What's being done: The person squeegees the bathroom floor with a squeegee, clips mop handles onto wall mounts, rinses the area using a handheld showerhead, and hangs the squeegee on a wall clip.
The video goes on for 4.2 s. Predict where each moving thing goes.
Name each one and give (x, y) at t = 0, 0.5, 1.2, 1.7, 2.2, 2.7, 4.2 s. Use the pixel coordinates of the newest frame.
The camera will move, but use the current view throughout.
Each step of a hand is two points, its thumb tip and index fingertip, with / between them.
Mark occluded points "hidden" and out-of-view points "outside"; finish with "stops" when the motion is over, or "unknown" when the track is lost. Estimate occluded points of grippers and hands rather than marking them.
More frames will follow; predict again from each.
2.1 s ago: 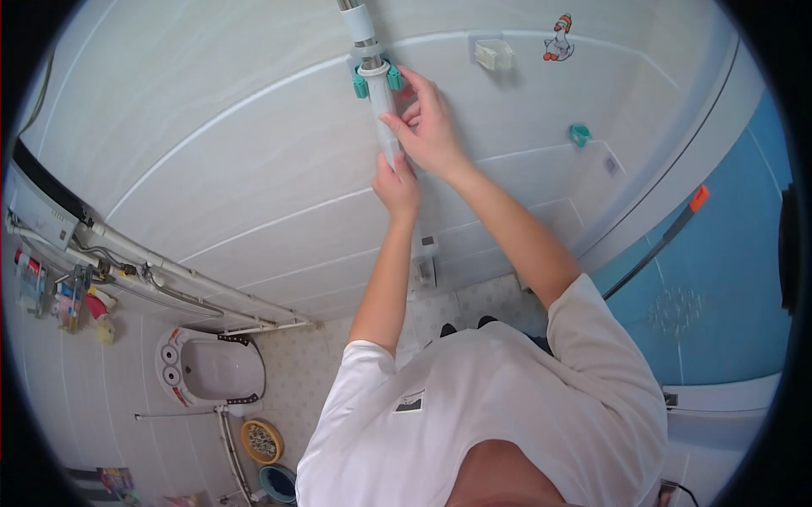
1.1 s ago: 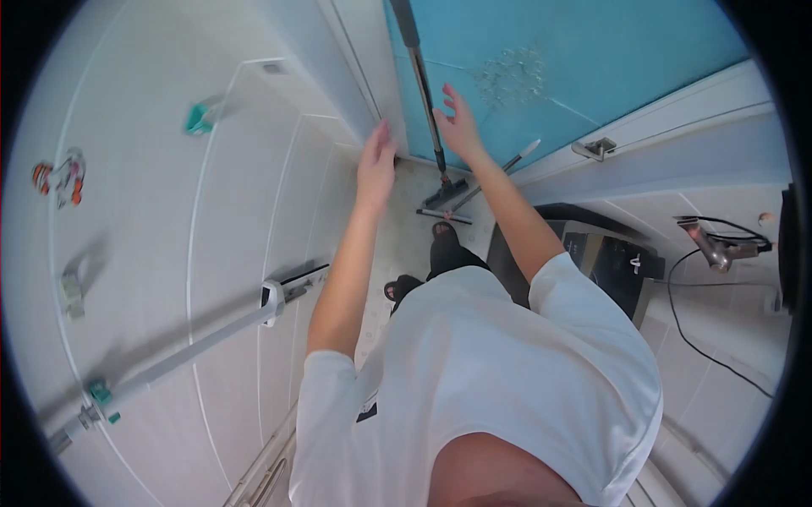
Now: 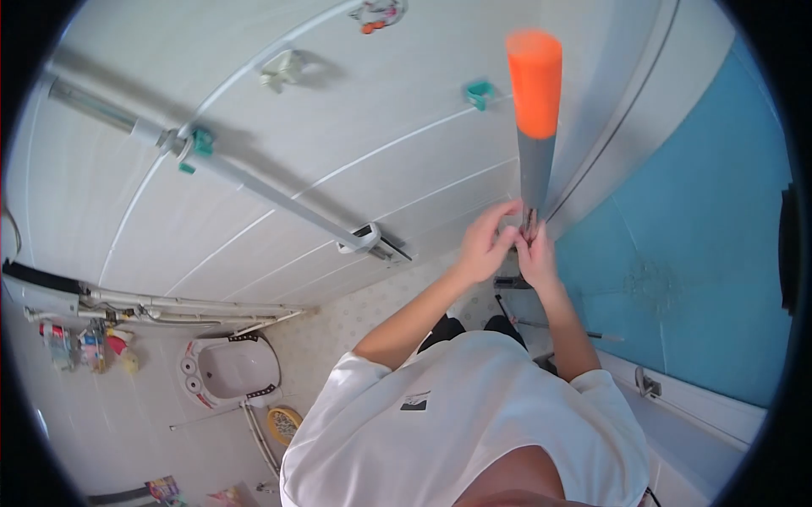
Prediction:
steel sponge mop with orange tip: (528, 231) (374, 167) (314, 139) (325, 153) (337, 262) (317, 425) (305, 476)
left hand: (515, 234)/(512, 202) (412, 193)/(416, 190) (342, 132)/(355, 138) (355, 146)/(368, 146) (314, 249)/(333, 265) (252, 443)/(276, 433) (309, 470)/(320, 464)
right hand: (518, 234)/(527, 226) (293, 137)/(322, 110) (239, 107)/(256, 27) (256, 118)/(268, 36) (430, 251)/(431, 240) (383, 351)/(390, 340) (282, 481)/(279, 478)

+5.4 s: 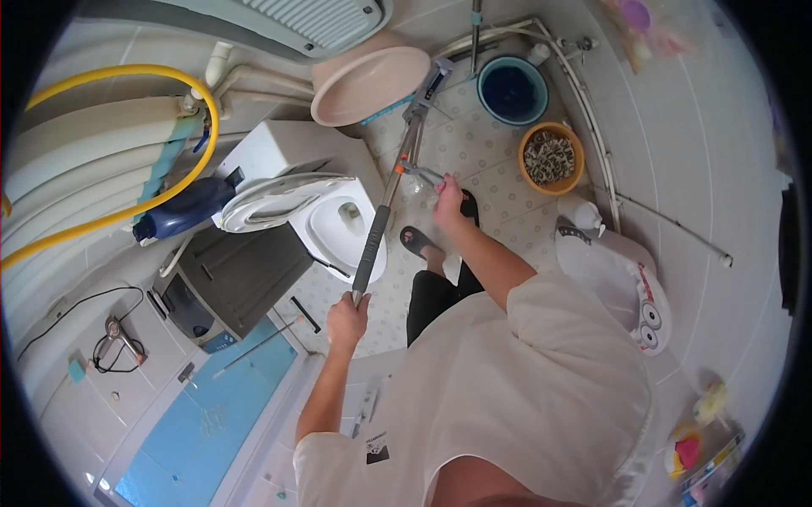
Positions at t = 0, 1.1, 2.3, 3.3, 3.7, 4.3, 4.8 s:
steel sponge mop with orange tip: (354, 304) (369, 300) (357, 314) (382, 360) (391, 374) (388, 425) (333, 462)
left hand: (368, 297)/(354, 307) (384, 293)/(368, 297) (372, 310)/(360, 317) (394, 358)/(382, 357) (401, 376)/(388, 374) (367, 494)/(359, 491) (346, 496)/(335, 498)
right hand: (447, 173)/(444, 181) (450, 164)/(453, 171) (456, 192)/(446, 199) (447, 144)/(449, 145) (405, 302)/(386, 297) (382, 401)/(379, 393) (351, 453)/(349, 448)

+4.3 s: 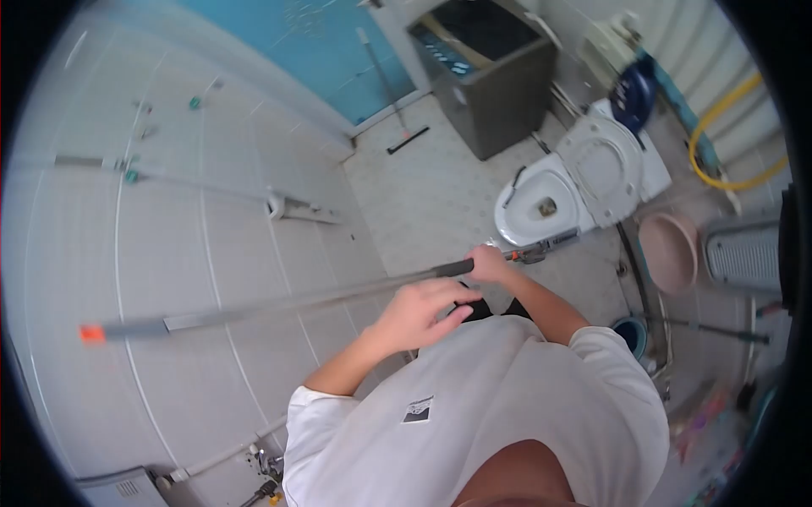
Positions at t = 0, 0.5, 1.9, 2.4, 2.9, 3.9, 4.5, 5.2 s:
steel sponge mop with orange tip: (412, 278) (327, 191) (196, 141) (187, 158) (185, 155) (232, 171) (242, 176) (242, 176)
left hand: (465, 311)/(475, 298) (305, 229)/(283, 206) (180, 126)/(181, 129) (173, 136)/(170, 145) (178, 138)/(177, 146) (236, 153)/(236, 160) (258, 151)/(257, 167) (299, 81)/(304, 82)
right hand: (467, 274)/(469, 267) (349, 224)/(357, 221) (206, 130)/(207, 135) (196, 143)/(201, 149) (181, 127)/(172, 130) (236, 148)/(231, 152) (250, 132)/(244, 136) (357, 35)/(365, 28)

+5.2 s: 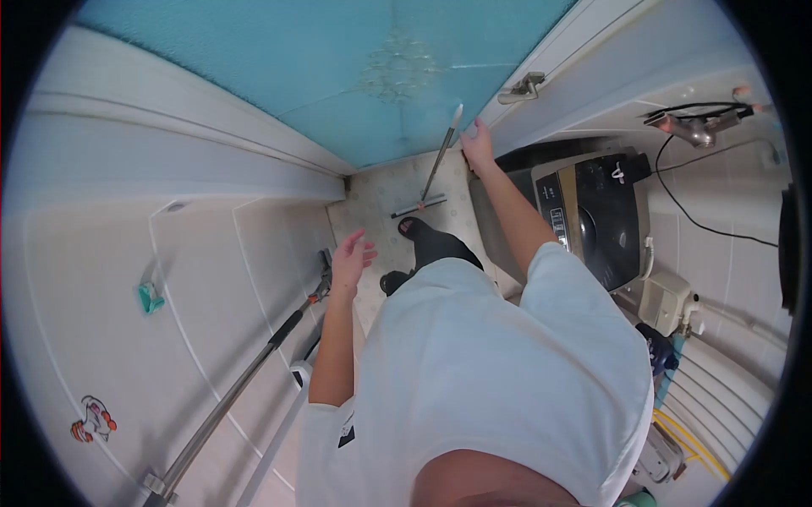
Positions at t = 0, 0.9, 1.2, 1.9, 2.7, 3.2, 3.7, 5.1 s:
long-handled floor squeegee: (439, 158) (360, 186) (346, 222) (379, 261) (362, 285) (392, 315) (417, 235) (459, 245)
left hand: (361, 241)/(363, 231) (348, 293)/(347, 284) (375, 320)/(373, 309) (386, 287)/(403, 290) (376, 315)/(389, 325) (389, 363)/(396, 369) (420, 267)/(429, 277) (457, 287)/(462, 297)
right hand: (462, 132)/(477, 118) (362, 190)/(365, 183) (359, 209)/(359, 199) (407, 293)/(396, 283) (384, 313)/(383, 308) (393, 353)/(392, 348) (422, 265)/(419, 257) (456, 282)/(456, 278)

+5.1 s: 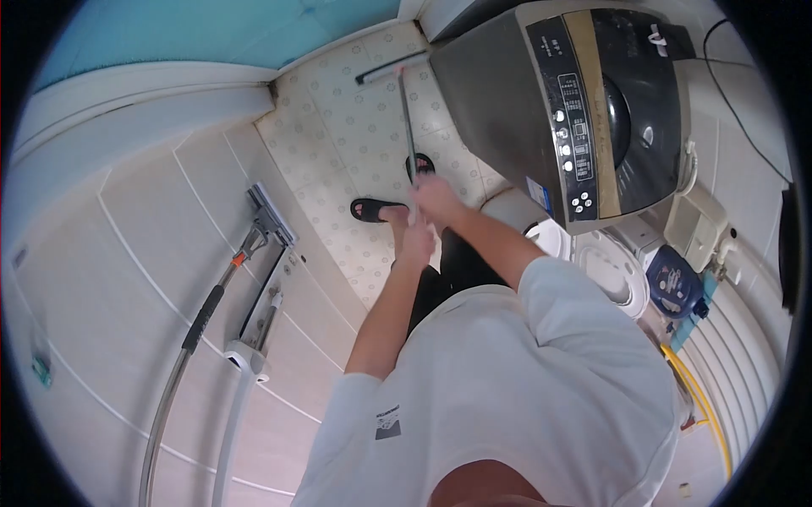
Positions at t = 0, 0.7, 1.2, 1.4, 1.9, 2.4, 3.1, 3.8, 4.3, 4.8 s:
long-handled floor squeegee: (411, 142) (434, 196) (381, 242) (355, 272) (439, 273) (554, 241) (505, 252) (384, 296) (333, 269) (396, 291)
left hand: (417, 205)/(427, 218) (407, 243)/(398, 249) (353, 291)/(351, 294) (333, 329)/(332, 328) (407, 322)/(401, 320) (529, 273)/(517, 272) (481, 292)/(469, 292) (374, 351)/(374, 347) (353, 301)/(364, 308) (424, 325)/(432, 333)
right hand: (418, 196)/(417, 189) (407, 237)/(411, 225) (363, 278)/(366, 276) (341, 313)/(343, 312) (405, 302)/(410, 295) (517, 255)/(524, 248) (475, 278)/(478, 267) (380, 331)/(377, 324) (343, 290)/(345, 274) (411, 309)/(406, 294)

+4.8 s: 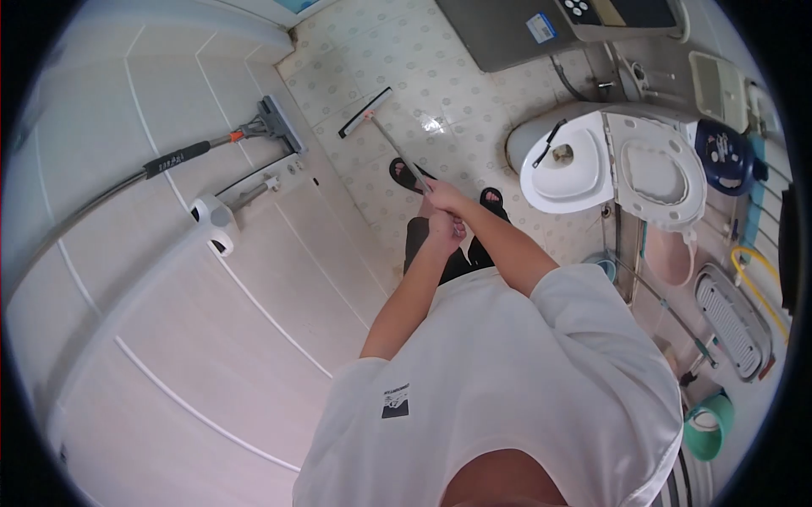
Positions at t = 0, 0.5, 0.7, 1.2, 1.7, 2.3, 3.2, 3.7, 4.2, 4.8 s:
long-handled floor squeegee: (407, 162) (494, 228) (502, 249) (504, 283) (510, 257) (492, 305) (494, 288) (566, 275) (513, 285) (579, 264)
left hand: (444, 202)/(454, 210) (519, 266)/(529, 278) (521, 290)/(530, 302) (508, 330)/(517, 337) (518, 293)/(523, 305) (475, 350)/(477, 354) (471, 333)/(461, 335) (543, 297)/(534, 300) (483, 337)/(477, 341) (558, 285)/(549, 289)
right hand: (429, 193)/(422, 179) (499, 252)/(497, 241) (506, 277)/(506, 264) (503, 314)/(504, 301) (508, 278)/(508, 265) (474, 335)/(472, 325) (462, 304)/(455, 305) (543, 279)/(537, 279) (484, 310)/(480, 306) (559, 266)/(553, 264)

